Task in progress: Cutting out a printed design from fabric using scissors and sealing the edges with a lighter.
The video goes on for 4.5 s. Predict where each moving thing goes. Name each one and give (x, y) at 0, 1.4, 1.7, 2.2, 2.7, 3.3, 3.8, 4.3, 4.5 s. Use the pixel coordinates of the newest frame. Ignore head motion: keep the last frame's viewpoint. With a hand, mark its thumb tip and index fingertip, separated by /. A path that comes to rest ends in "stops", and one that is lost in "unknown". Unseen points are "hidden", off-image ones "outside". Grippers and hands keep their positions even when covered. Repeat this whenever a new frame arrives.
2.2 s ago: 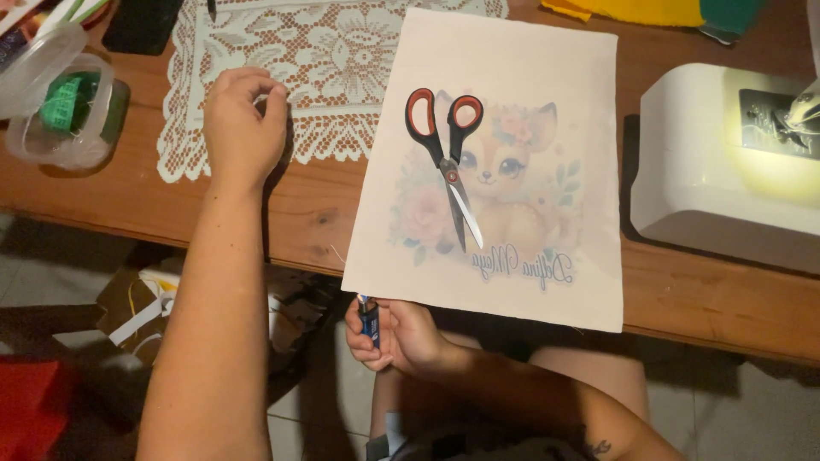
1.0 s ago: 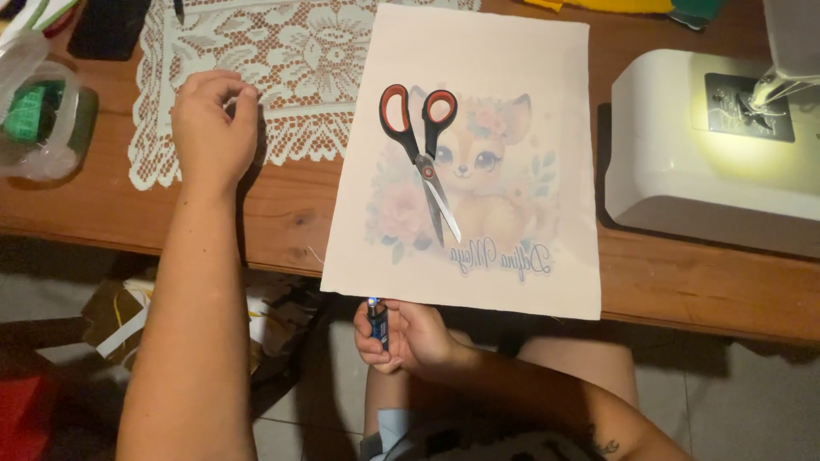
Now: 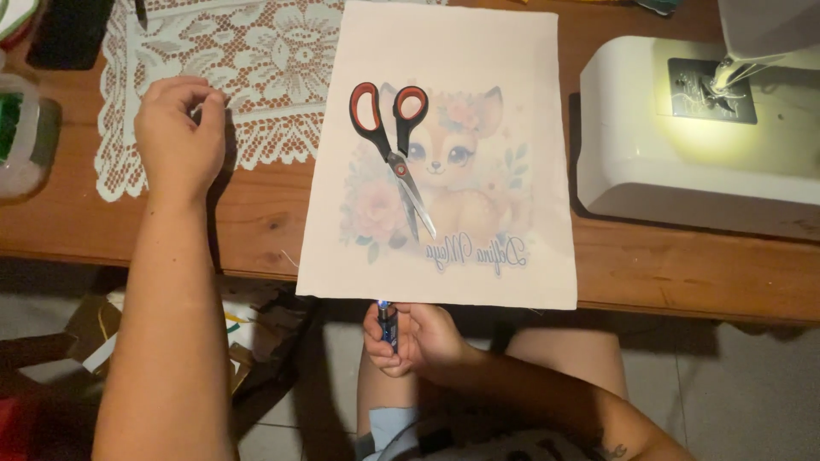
blue lighter: (388, 325) (420, 327) (427, 328) (440, 330) (454, 331) (466, 331) (478, 332) (488, 331) (492, 331)
left hand: (211, 94)/(218, 101) (208, 96)/(218, 102) (208, 97)/(216, 102) (207, 99)/(214, 104) (203, 101)/(212, 106) stops
right hand: (387, 303)/(379, 335) (419, 308)/(410, 337) (427, 310)/(418, 337) (441, 312)/(430, 340) (456, 312)/(445, 343) (470, 312)/(458, 342) (482, 317)/(470, 346) (492, 317)/(480, 345) (495, 318)/(483, 344)

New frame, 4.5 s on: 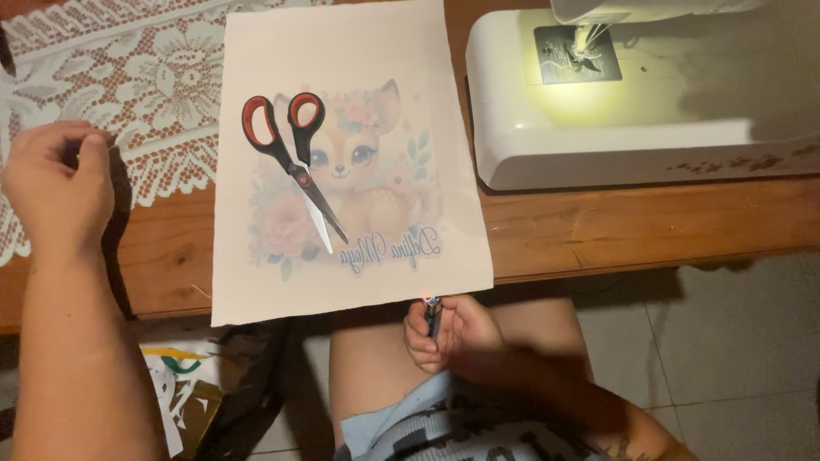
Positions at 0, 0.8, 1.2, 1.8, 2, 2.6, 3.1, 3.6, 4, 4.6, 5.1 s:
blue lighter: (433, 316) (455, 313) (468, 312) (477, 312) (482, 308) (457, 314) (476, 318) (485, 306) (473, 308) (453, 312) (427, 352)
left hand: (91, 139)/(103, 140) (88, 138)/(102, 141) (86, 137)/(95, 137) (87, 139)/(97, 138) (87, 139)/(96, 138) (88, 138)/(98, 138) (91, 138)/(101, 139) (92, 137)/(101, 136) (93, 137)/(103, 138) (93, 138)/(101, 136) (165, 137)/(153, 100)
right hand: (435, 303)/(425, 331) (454, 300)/(446, 329) (470, 300)/(460, 327) (481, 297)/(470, 322) (486, 297)/(474, 318) (461, 298)/(449, 324) (478, 297)/(468, 331) (491, 295)/(476, 319) (475, 299)/(466, 320) (459, 302)/(448, 323) (424, 330)/(415, 367)

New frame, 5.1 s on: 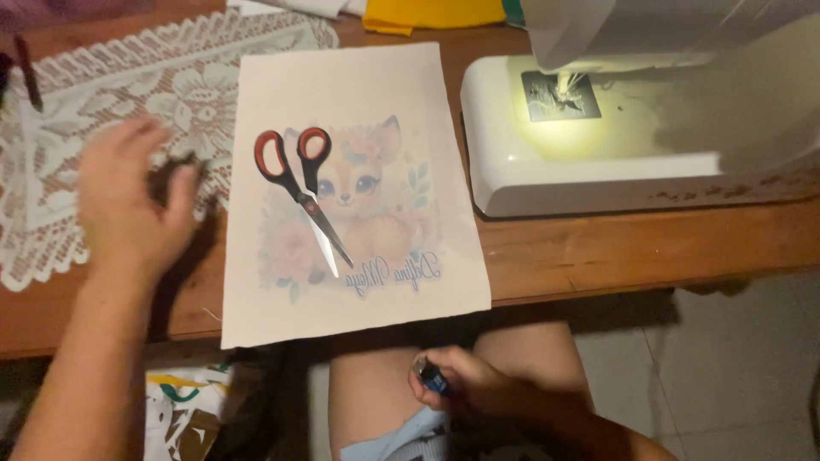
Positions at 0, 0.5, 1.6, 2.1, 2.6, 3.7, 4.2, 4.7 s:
blue lighter: (432, 376) (451, 376) (493, 334) (518, 332) (539, 341) (436, 257) stops
black and red scissors: (306, 199) (282, 214) (338, 247) (343, 248) (343, 248) (376, 321) (508, 399) (608, 371)
fabric with deer print: (348, 187) (316, 191) (323, 215) stops
left hand: (186, 170)/(176, 137) (358, 227)/(326, 175) (392, 218)/(365, 175) (396, 218)/(367, 175) (395, 224)/(366, 179) (372, 320)/(378, 266) (508, 387)/(530, 358) (488, 318)/(486, 321)
right hand: (428, 354)/(419, 393) (439, 362)/(437, 393) (459, 344)/(457, 328) (474, 325)/(474, 327) (501, 331)/(497, 330) (444, 363)/(440, 350) (527, 456)/(509, 452) (597, 421)/(592, 374)

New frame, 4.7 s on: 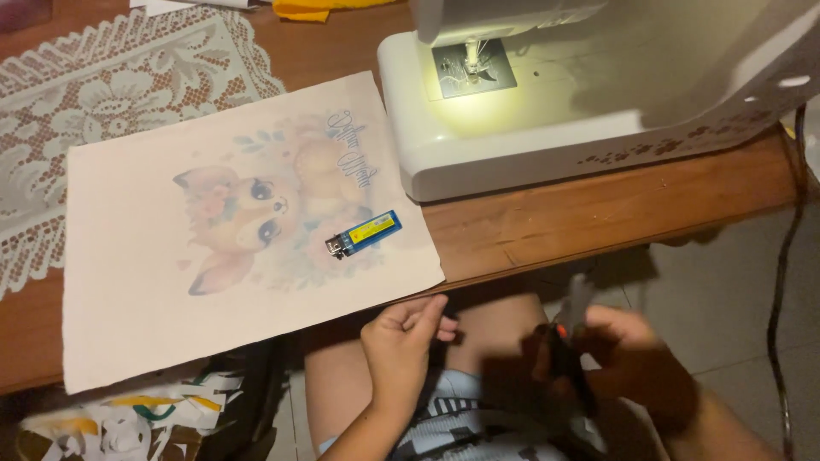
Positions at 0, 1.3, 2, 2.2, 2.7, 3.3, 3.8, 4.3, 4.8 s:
blue lighter: (364, 234) (364, 234) (364, 234) (364, 234) (357, 248) (340, 392) (236, 386) (151, 410) (136, 397)
black and red scissors: (564, 339) (493, 317) (270, 168) (272, 147) (259, 143) stops
fabric with deer print: (240, 219) (240, 219) (236, 236) (246, 233) (240, 228) (258, 218) (244, 228) stops
left hand: (444, 300)/(444, 304) (447, 346)/(457, 346) (302, 331)/(292, 287) (353, 321)/(319, 262) (233, 297)/(212, 248) (161, 286)/(146, 236) (28, 221)/(7, 192) (33, 209)/(21, 202) (14, 208)/(13, 195)
right hand: (556, 389)/(548, 344) (550, 354)/(562, 319) (332, 188)/(348, 166) (326, 154)/(326, 140) (378, 246)/(380, 230) (358, 396)/(344, 385) (246, 393)/(244, 391) (159, 369)/(183, 412) (159, 366)/(166, 399)

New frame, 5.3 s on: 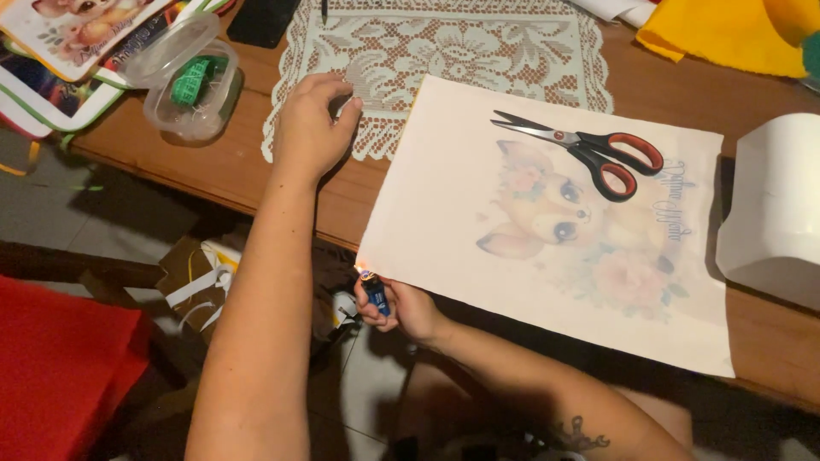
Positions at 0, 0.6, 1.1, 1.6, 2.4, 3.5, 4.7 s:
blue lighter: (375, 293) (390, 297) (396, 300) (405, 303) (420, 312) (442, 319) (472, 332)
right hand: (372, 278)/(365, 303) (386, 285)/(377, 306) (391, 283)/(383, 309) (398, 284)/(390, 312) (414, 295)/(404, 321) (436, 294)/(413, 322) (456, 311)/(446, 339)

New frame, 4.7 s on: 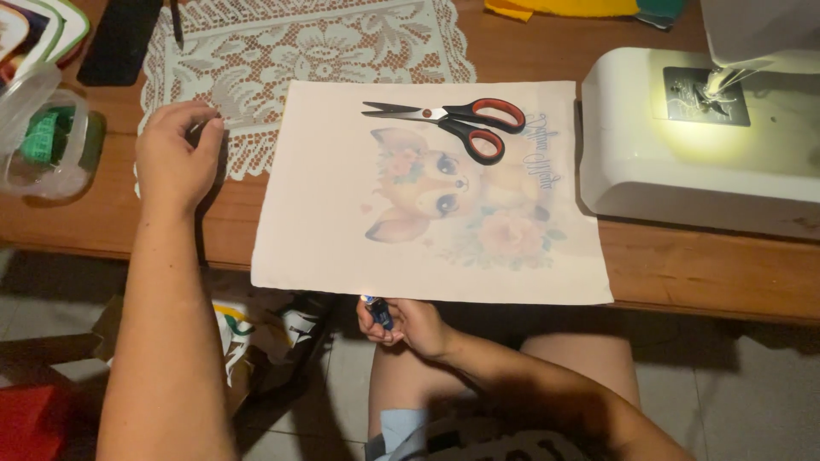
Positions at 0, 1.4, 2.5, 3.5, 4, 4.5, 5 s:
blue lighter: (379, 312) (407, 315) (430, 317) (449, 317) (458, 318) (469, 318) (478, 317)
right hand: (374, 296)/(370, 325) (403, 296)/(397, 327) (430, 305)/(423, 329) (450, 305)/(443, 330) (460, 308)/(452, 330) (472, 307)/(463, 331) (482, 306)/(472, 331)

